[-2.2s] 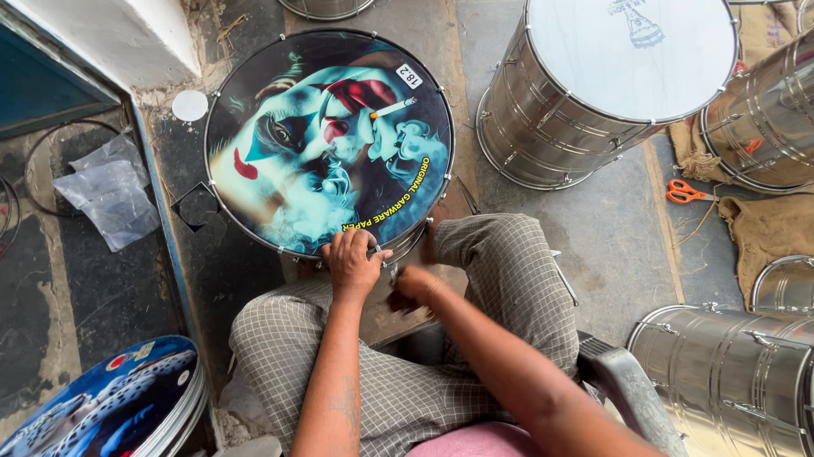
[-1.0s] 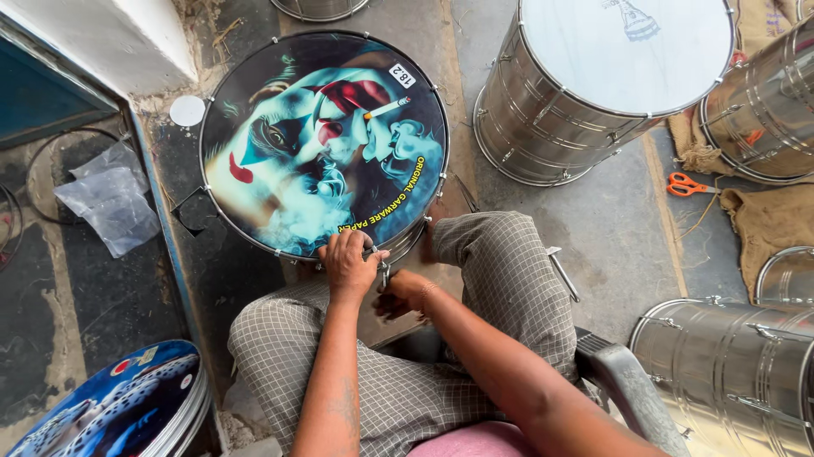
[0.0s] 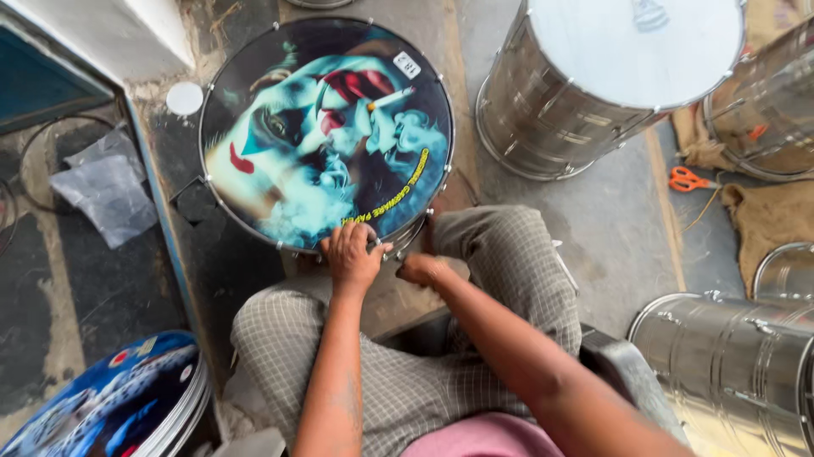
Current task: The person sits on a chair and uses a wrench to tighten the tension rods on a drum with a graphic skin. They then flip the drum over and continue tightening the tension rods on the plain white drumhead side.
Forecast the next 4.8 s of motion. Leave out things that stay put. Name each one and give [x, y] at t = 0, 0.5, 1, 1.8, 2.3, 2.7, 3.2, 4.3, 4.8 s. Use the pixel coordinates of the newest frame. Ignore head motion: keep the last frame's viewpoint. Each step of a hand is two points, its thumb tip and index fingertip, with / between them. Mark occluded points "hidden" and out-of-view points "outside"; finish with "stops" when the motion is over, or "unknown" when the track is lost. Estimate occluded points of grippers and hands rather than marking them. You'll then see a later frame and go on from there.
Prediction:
small steel wrench: [401, 259] hidden hidden [387, 267] [390, 269] [380, 267] hidden [381, 270] [381, 269]
right hand: [398, 287]/[402, 285] [361, 261]/[358, 260] [362, 256]/[354, 256] [379, 275]/[386, 273] [386, 281]/[388, 287] [364, 266]/[361, 266] [367, 256]/[359, 253] [364, 271]/[359, 271] [360, 264]/[362, 264]

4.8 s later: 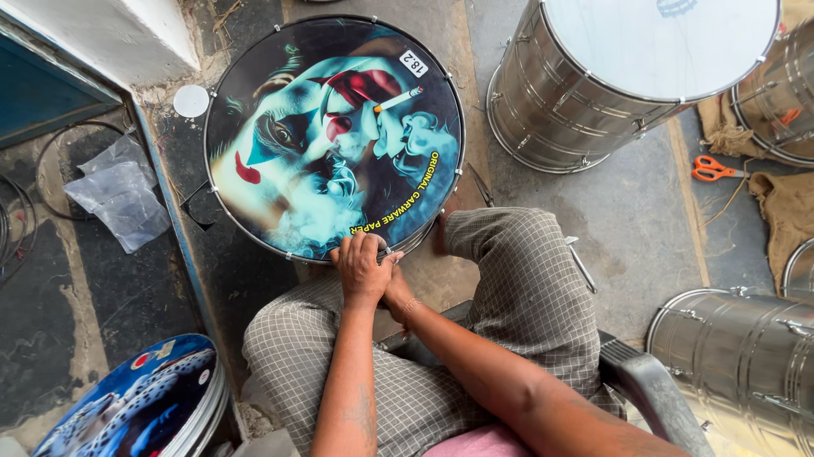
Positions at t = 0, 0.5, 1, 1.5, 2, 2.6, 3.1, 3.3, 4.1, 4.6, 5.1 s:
steel drum with clown graphic skin and white opposite head: [334, 145] [332, 150] [333, 152] [331, 148] [336, 149] [336, 153] [334, 147] [335, 148] [340, 165] [343, 162] [318, 200]
small steel wrench: [390, 273] [391, 271] [391, 270] hidden hidden [393, 267] [400, 262] [403, 261] [484, 144] [472, 163] hidden
left hand: [402, 254]/[381, 247] [401, 255]/[381, 248] [402, 254]/[382, 248] [402, 256]/[382, 248] [402, 254]/[381, 247] [403, 253]/[382, 246] [404, 254]/[383, 247] [403, 254]/[383, 248] [351, 248]/[284, 256] [299, 248]/[294, 250] [442, 318]/[441, 270]
right hand: [368, 269]/[370, 268] [416, 272]/[407, 265] [379, 276]/[374, 284] [371, 276]/[377, 273] [413, 266]/[410, 261] [380, 276]/[374, 282] [373, 271]/[375, 273] [406, 280]/[406, 275] [466, 161]/[481, 164] [449, 175]/[460, 172] [422, 289]/[419, 284]

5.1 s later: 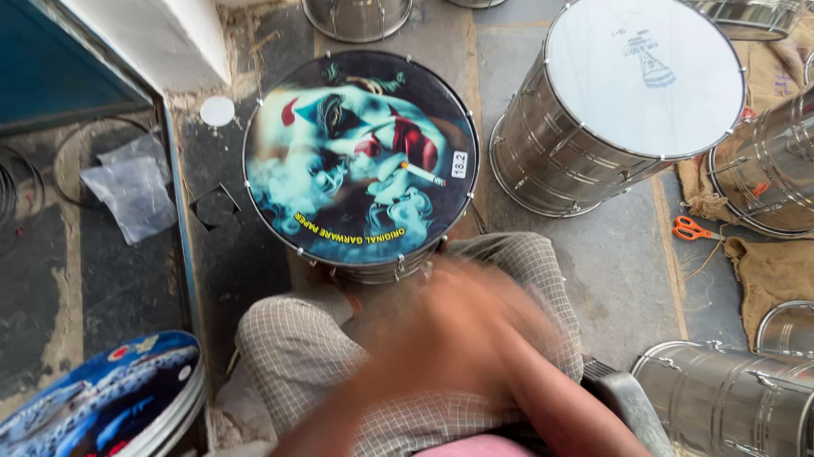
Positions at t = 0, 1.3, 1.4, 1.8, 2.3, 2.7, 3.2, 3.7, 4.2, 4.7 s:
steel drum with clown graphic skin and white opposite head: [360, 165] [363, 144] [363, 158] [367, 148] stops
left hand: [451, 279]/[455, 237] [415, 253]/[397, 247] stops
right hand: [426, 289]/[424, 286] [415, 287]/[412, 279] [422, 280]/[418, 275] [398, 292]/[393, 298] [389, 266]/[380, 263] [383, 265]/[377, 264] [418, 282]/[416, 277] [388, 278]/[383, 282] [386, 268]/[380, 266] [394, 280]/[392, 274]

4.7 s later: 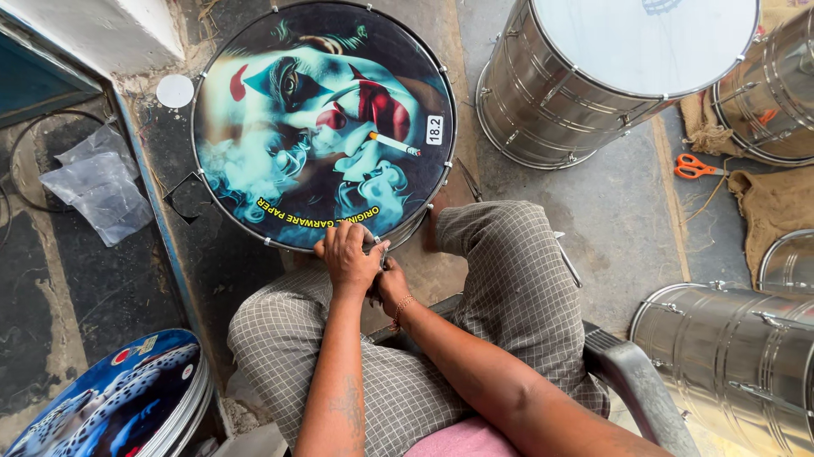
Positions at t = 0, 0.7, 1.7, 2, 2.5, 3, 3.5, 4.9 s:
right hand: [376, 270]/[373, 263] [403, 271]/[400, 259] [362, 261]/[365, 253] [358, 266]/[361, 258] [366, 249]/[357, 250] [403, 257]/[400, 252] [370, 274]/[363, 281] [381, 274]/[378, 282]

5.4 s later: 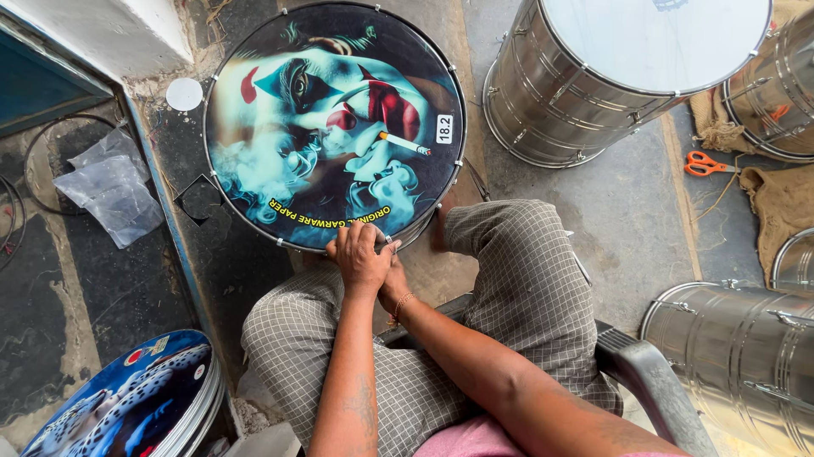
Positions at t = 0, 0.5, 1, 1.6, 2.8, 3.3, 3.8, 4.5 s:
right hand: [376, 251]/[370, 248] [412, 266]/[406, 263] [405, 275]/[405, 281] [378, 251]/[371, 249] [401, 276]/[401, 281] [373, 251]/[366, 250] [363, 261]/[367, 255] [426, 269]/[420, 265]

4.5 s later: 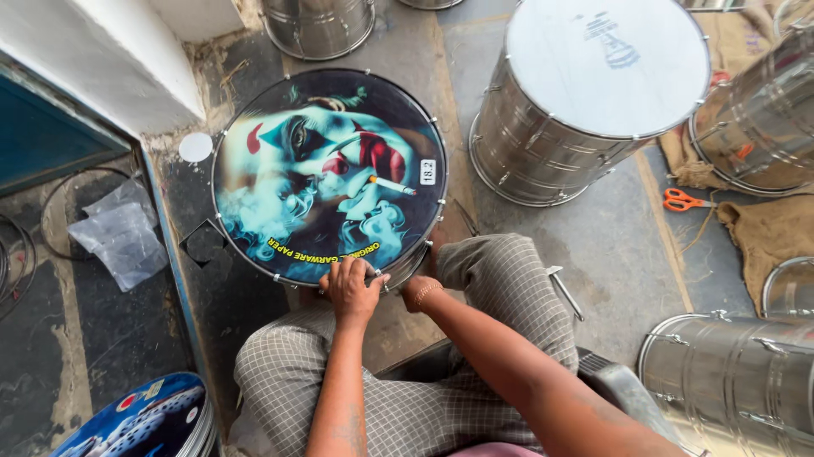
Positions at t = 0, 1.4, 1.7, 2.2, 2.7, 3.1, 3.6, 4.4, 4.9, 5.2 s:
steel drum with clown graphic skin and white opposite head: [329, 182] [328, 191] [331, 191] [322, 195] [284, 179] [269, 181] [324, 210] [363, 168] [354, 223] [349, 237]
small steel wrench: hidden [427, 243] [447, 216] [434, 192] [432, 189] [412, 202] [427, 130] [297, 169] [317, 304] [318, 321]
left hand: [386, 276]/[368, 273] [372, 265]/[325, 248] [395, 270]/[353, 240] [396, 264]/[378, 227] [243, 211]/[223, 198] [179, 213]/[160, 225] [205, 257]/[200, 264] [313, 289]/[328, 289] [282, 300]/[303, 280] [271, 301]/[282, 280]
right hand: [416, 302]/[410, 299] [420, 252]/[427, 246] [437, 225]/[451, 220] [413, 196]/[428, 189] [416, 190]/[418, 197] [399, 210]/[406, 206] [414, 137]/[422, 130] [313, 177]/[310, 166] [328, 309]/[318, 297] [330, 330]/[321, 319]

